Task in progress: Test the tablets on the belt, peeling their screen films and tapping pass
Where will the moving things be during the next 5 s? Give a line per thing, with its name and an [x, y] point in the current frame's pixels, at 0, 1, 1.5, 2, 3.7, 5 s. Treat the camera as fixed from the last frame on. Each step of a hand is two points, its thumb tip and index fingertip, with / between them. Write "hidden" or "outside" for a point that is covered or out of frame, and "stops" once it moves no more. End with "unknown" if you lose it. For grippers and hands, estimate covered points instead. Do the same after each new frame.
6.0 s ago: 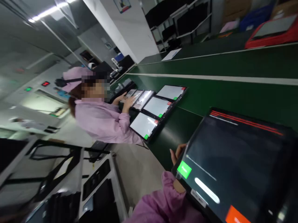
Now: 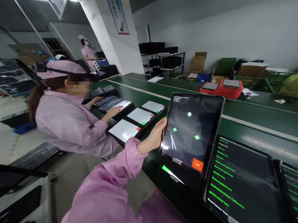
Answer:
black tablet: [191, 133] [190, 151] stops
left hand: [171, 116]/[173, 119] [175, 133]/[176, 130] [168, 157]/[172, 146] [213, 129]/[211, 128] [184, 128]/[185, 124] [184, 128]/[186, 127]

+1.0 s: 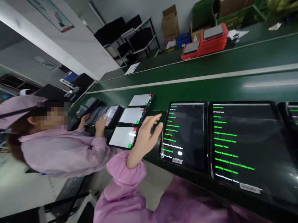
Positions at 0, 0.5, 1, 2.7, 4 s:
left hand: [162, 124]/[164, 119] [161, 154]/[164, 138] [202, 99]/[201, 98] [172, 112]/[173, 107] [173, 112]/[175, 109]

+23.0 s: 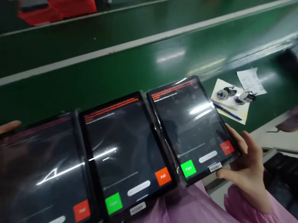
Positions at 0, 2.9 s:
black tablet: [127, 155] [109, 181]
black tablet: [193, 128] [178, 170]

